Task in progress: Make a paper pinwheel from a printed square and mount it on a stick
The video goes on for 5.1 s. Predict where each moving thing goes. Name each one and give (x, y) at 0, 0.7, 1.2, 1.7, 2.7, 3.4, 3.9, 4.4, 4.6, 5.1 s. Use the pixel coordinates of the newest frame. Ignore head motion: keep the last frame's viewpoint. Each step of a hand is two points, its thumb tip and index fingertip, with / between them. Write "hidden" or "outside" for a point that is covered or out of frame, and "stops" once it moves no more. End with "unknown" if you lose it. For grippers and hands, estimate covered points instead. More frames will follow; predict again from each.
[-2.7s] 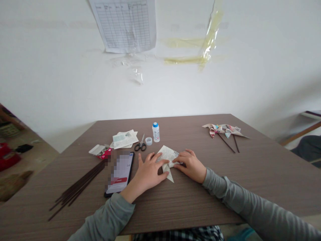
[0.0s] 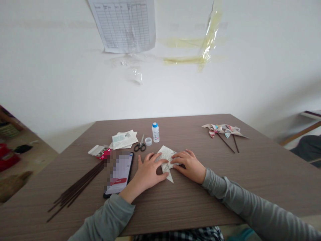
left hand: (166, 175)/(168, 163) (165, 174)/(168, 163) (164, 174)/(168, 162) (165, 174)/(168, 163) (165, 174)/(168, 162) (164, 174)/(167, 159) (165, 174)/(168, 160) (163, 171)/(164, 155) (157, 167)/(162, 154) (155, 163)/(160, 152)
right hand: (171, 165)/(168, 167) (172, 165)/(168, 167) (172, 165)/(168, 166) (172, 165)/(167, 166) (171, 164)/(166, 165) (172, 164)/(168, 165) (172, 165)/(168, 164) (173, 163)/(169, 162) (173, 162)/(170, 161) (179, 162)/(168, 160)

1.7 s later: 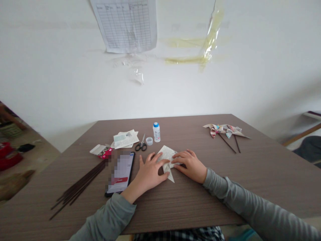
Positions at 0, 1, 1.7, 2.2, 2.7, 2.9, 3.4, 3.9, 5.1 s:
left hand: (166, 174)/(169, 163) (166, 174)/(169, 162) (165, 174)/(168, 159) (166, 174)/(169, 159) (164, 171)/(165, 155) (158, 166)/(163, 154) (156, 163)/(161, 152) (161, 163)/(163, 152) (163, 168)/(168, 161)
right hand: (173, 164)/(168, 166) (172, 164)/(167, 164) (173, 164)/(169, 164) (173, 165)/(169, 164) (174, 163)/(170, 162) (174, 162)/(171, 161) (180, 162)/(169, 160) (174, 167)/(169, 161) (175, 164)/(169, 159)

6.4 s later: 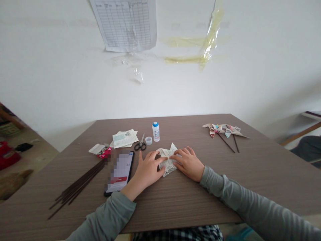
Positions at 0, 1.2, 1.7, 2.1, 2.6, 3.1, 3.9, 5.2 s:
printed paper square (unfinished pinwheel): (170, 159) (169, 159) (169, 159) (164, 158) (161, 159) (161, 159) (169, 161) (172, 160)
glue bottle with blue top: (156, 132) (156, 132) (156, 132) (156, 132) (156, 132) (154, 132) (175, 142) (178, 144)
left hand: (162, 167)/(167, 159) (162, 167)/(165, 155) (160, 167)/(163, 154) (154, 167)/(158, 155) (153, 169)/(155, 156) (153, 169)/(155, 155) (162, 172)/(163, 157) (165, 171)/(167, 159)
right hand: (173, 162)/(168, 159) (173, 163)/(167, 158) (175, 156)/(172, 155) (171, 143)/(174, 146) (159, 136)/(155, 137) (156, 137)/(148, 135) (178, 144)/(168, 139) (171, 148)/(174, 149)

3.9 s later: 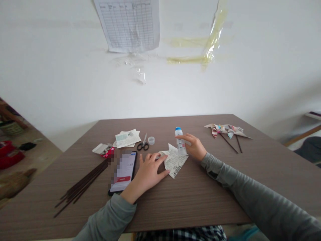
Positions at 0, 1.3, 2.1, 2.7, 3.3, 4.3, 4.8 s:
glue bottle with blue top: (180, 141) (183, 144) (179, 147) (179, 148) (178, 148) (183, 144) (187, 141)
right hand: (183, 143)/(173, 138) (177, 148)/(179, 148) (173, 152)/(177, 151) (173, 153)/(176, 151) (173, 153)/(175, 151) (181, 147)/(177, 138) (185, 145)/(181, 135)

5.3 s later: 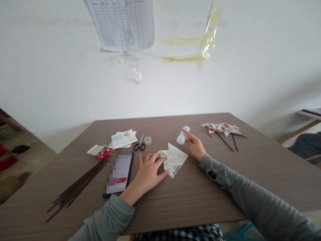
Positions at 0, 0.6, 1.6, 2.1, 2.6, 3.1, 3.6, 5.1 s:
printed paper square (unfinished pinwheel): (174, 159) (174, 159) (173, 159) (172, 160) (167, 159) (164, 158) (164, 158) (168, 157)
glue bottle with blue top: (183, 138) (184, 135) (181, 135) (179, 134) (163, 132) (155, 133) stops
left hand: (167, 171)/(168, 160) (167, 171)/(168, 160) (166, 171)/(167, 159) (165, 172)/(167, 159) (158, 170)/(161, 158) (154, 169)/(158, 157) (155, 169)/(158, 157) (162, 168)/(165, 158)

